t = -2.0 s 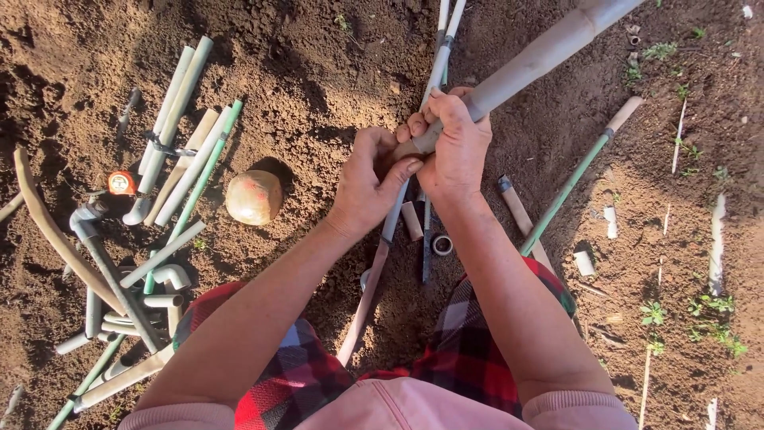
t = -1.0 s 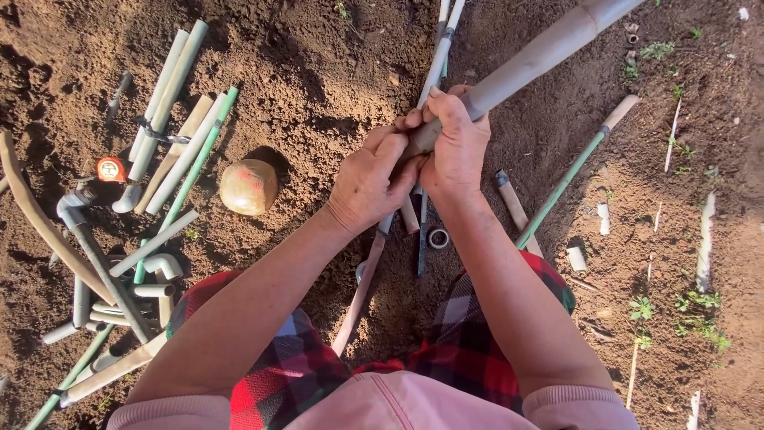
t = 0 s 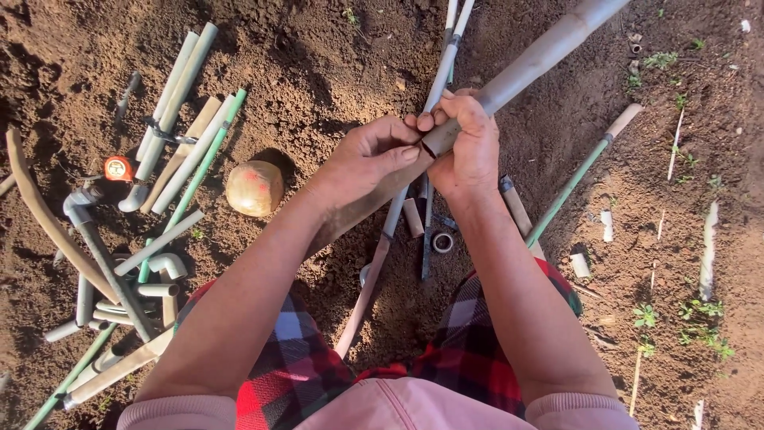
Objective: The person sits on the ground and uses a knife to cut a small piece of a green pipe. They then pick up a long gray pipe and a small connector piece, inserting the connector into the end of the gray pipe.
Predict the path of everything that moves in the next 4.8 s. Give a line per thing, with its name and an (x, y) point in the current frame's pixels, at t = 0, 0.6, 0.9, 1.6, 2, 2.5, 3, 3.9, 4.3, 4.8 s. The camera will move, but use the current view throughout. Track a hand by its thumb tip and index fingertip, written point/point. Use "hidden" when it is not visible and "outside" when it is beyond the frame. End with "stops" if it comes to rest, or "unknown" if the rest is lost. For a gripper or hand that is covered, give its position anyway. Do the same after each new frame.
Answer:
long gray PVC pipe: (552, 47) (564, 41) (541, 54) (596, 62) (599, 75) (597, 71) (589, 70) (551, 57) (551, 64) (545, 63)
dirty tan flexible hose: (352, 215) (351, 225) (412, 159) (422, 154) (296, 240) (284, 253) (137, 354) (136, 358) (280, 258) (133, 345)
left hand: (415, 158)/(413, 148) (435, 165)/(427, 162) (426, 183)/(419, 149) (441, 168)/(432, 152) (420, 171)/(420, 139) (416, 172)/(417, 149) (428, 175)/(420, 133) (426, 179)/(413, 161) (423, 179)/(416, 160) (428, 192)/(421, 178)
right hand: (446, 92)/(447, 109) (440, 93)/(456, 96) (435, 88)/(448, 92) (493, 76)/(501, 86) (482, 89)/(489, 102) (476, 87)/(484, 102) (475, 87)/(483, 97) (451, 95)/(465, 99) (451, 103)/(465, 101) (452, 90)/(458, 101)

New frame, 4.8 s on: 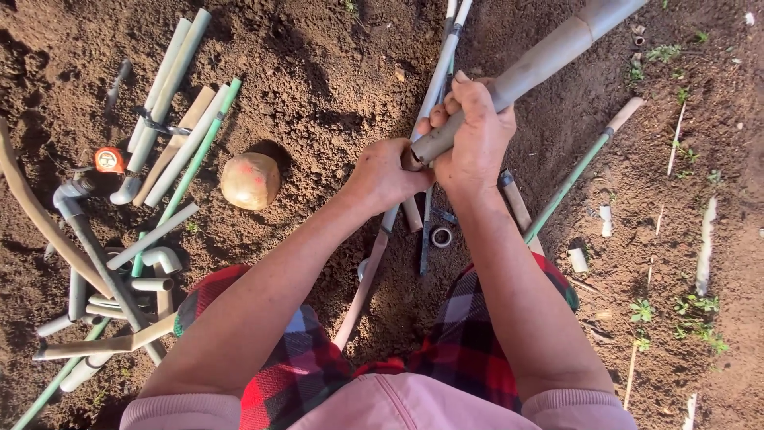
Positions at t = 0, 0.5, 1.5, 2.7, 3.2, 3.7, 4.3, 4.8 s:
long gray PVC pipe: (555, 51) (569, 43) (555, 53) (407, 56) (552, 101) (395, 93) (265, 86) (341, 52)
dirty tan flexible hose: (125, 343) (280, 246) (284, 244) (194, 282) (283, 215) hidden hidden (465, 245)
left hand: (430, 185)/(422, 171) (425, 156)/(421, 162) (420, 163)/(415, 164) (391, 76)/(394, 73) (401, 93)/(392, 74) (426, 114)/(424, 101) (418, 111)/(394, 120) (423, 105)/(406, 113)
right hand: (456, 79)/(462, 91) (466, 73)/(470, 85) (443, 96)/(461, 92) (339, 142)/(354, 114) (478, 64)/(484, 56) (540, 120)/(571, 83) (414, 152)/(414, 122) (403, 138)/(407, 108)

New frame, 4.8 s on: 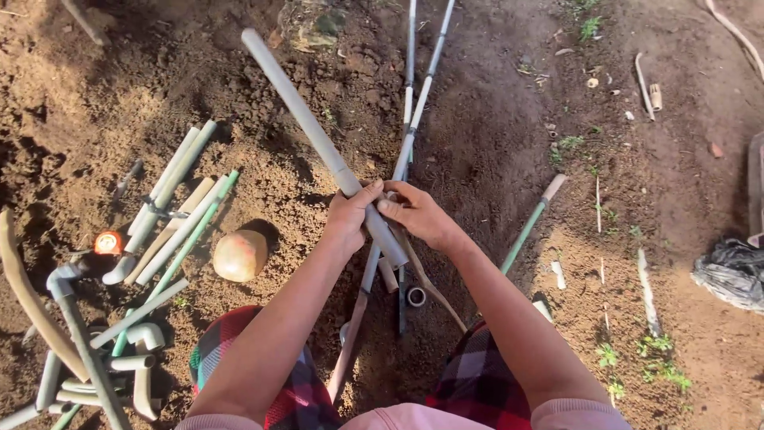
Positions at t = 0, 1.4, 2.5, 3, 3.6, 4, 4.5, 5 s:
long gray PVC pipe: (325, 148) (318, 125) (227, 161) (220, 159) (216, 158) (215, 149) (216, 144) (221, 142)
dirty tan flexible hose: (427, 284) (371, 189) (355, 213) (356, 215) (363, 209) (357, 215) (357, 219) (359, 224)
left hand: (385, 181)/(374, 187) (376, 173)/(359, 170) (267, 149)/(275, 161) (267, 144)/(274, 155) (267, 144)/(272, 158) (270, 144)/(276, 153) stops
right hand: (372, 203)/(374, 183) (361, 198)/(372, 186) (355, 219)/(355, 206) (356, 223)/(358, 219) (360, 217)/(355, 212) (354, 223)/(358, 221) (352, 228)/(360, 226) (353, 226)/(358, 240)

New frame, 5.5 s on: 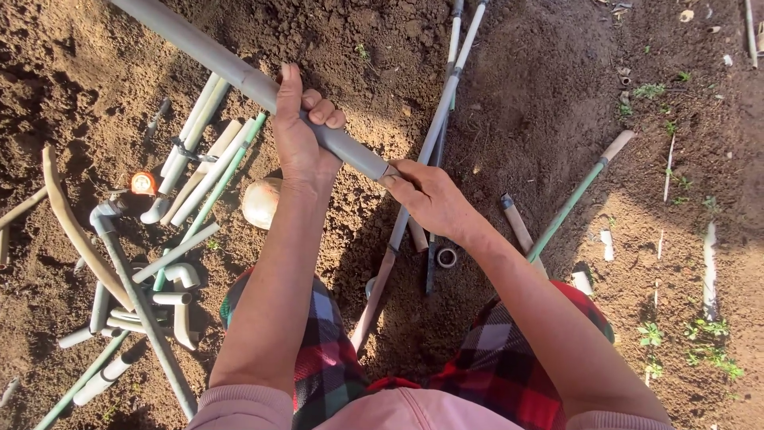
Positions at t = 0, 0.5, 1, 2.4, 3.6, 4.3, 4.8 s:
long gray PVC pipe: (239, 74) (235, 78) (232, 89) (236, 81) (247, 88) (257, 89) (269, 90)
dirty tan flexible hose: (390, 176) (400, 176) (406, 178) (409, 180) (409, 178) (403, 192) (429, 214)
left hand: (293, 71)/(293, 82) (296, 76)/(297, 81) (289, 79)/(294, 83) (294, 81)/(303, 78) (292, 79)/(303, 81) (295, 84)/(304, 79) (298, 87)/(306, 79)
right hand: (385, 180)/(386, 191) (390, 178)/(390, 186) (392, 179)/(394, 168) (388, 182)/(396, 177) (385, 182)/(399, 172) (399, 177)/(393, 175) (400, 179)/(404, 169)

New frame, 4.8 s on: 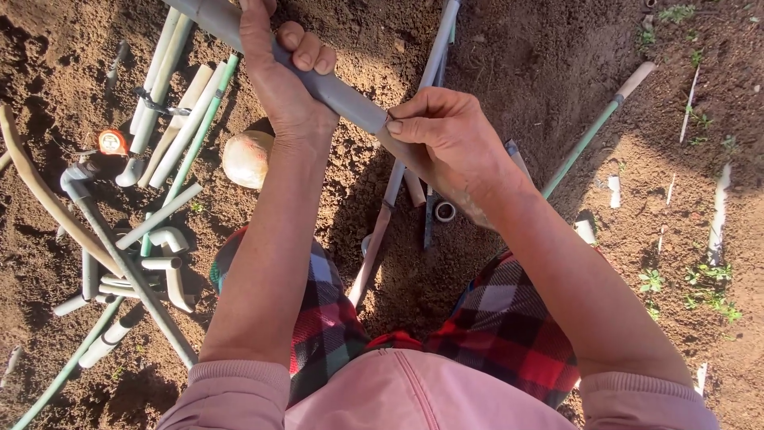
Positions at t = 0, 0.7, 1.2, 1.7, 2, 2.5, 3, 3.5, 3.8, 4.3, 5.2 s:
long gray PVC pipe: (217, 17) (234, 18) (258, 24) (290, 26) (303, 33) (337, 33) (348, 26) (282, 6) outside outside outside
dirty tan flexible hose: (424, 170) (427, 176) (434, 192) (410, 151) (408, 153) (418, 131) (459, 208) (412, 105) (388, 101) (396, 104) (387, 110)
left hand: (253, 12)/(265, 0) (270, 5)/(288, 17) (296, 17)/(312, 22) (329, 17)/(339, 35) (338, 15)/(335, 31) (403, 56)/(398, 56) (416, 65)/(412, 65) (372, 30)/(380, 43) (338, 16)/(357, 48) (355, 23)/(371, 40) (355, 29)/(372, 54)
right hand: (388, 128)/(393, 115) (389, 135)/(395, 125) (392, 147)/(396, 138) (397, 159)/(413, 110) (398, 159)/(410, 109) (405, 141)/(437, 73) (409, 145)/(403, 71) (402, 116)/(412, 122) (386, 118)/(382, 95) (391, 115)/(397, 114) (381, 123)/(391, 118)

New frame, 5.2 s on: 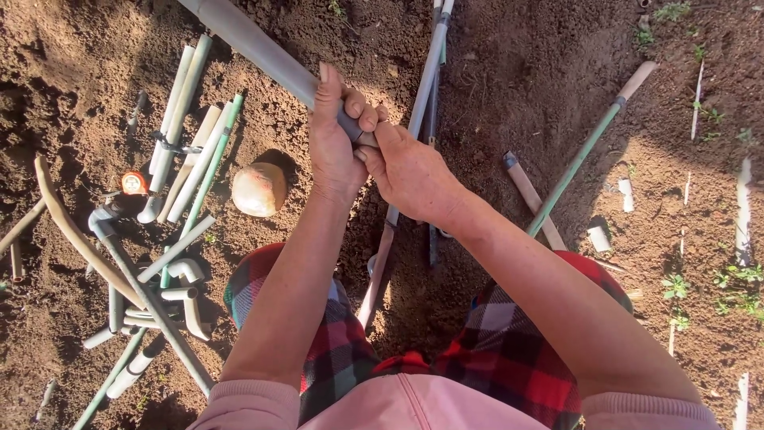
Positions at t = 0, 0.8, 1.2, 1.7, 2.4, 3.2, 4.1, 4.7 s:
long gray PVC pipe: (263, 50) (270, 55) (277, 55) (251, 60) (252, 58) (255, 57) (251, 62) (280, 56)
dirty tan flexible hose: (368, 140) (374, 143) (379, 147) (382, 144) (406, 186) (403, 182) (389, 151) (384, 153)
left hand: (324, 72)/(345, 92) (338, 77)/(348, 92) (352, 83)/(358, 98) (351, 91)/(356, 103) (350, 90)/(369, 117) (355, 93)/(362, 106) (353, 92)/(364, 111) (360, 93)/(363, 112)
right hand: (362, 152)/(374, 146) (373, 146)/(385, 167) (379, 147)/(394, 169) (383, 148)/(382, 157) (384, 148)/(393, 168) (387, 152)/(380, 152) (386, 150)/(378, 147) (383, 156)/(374, 157)

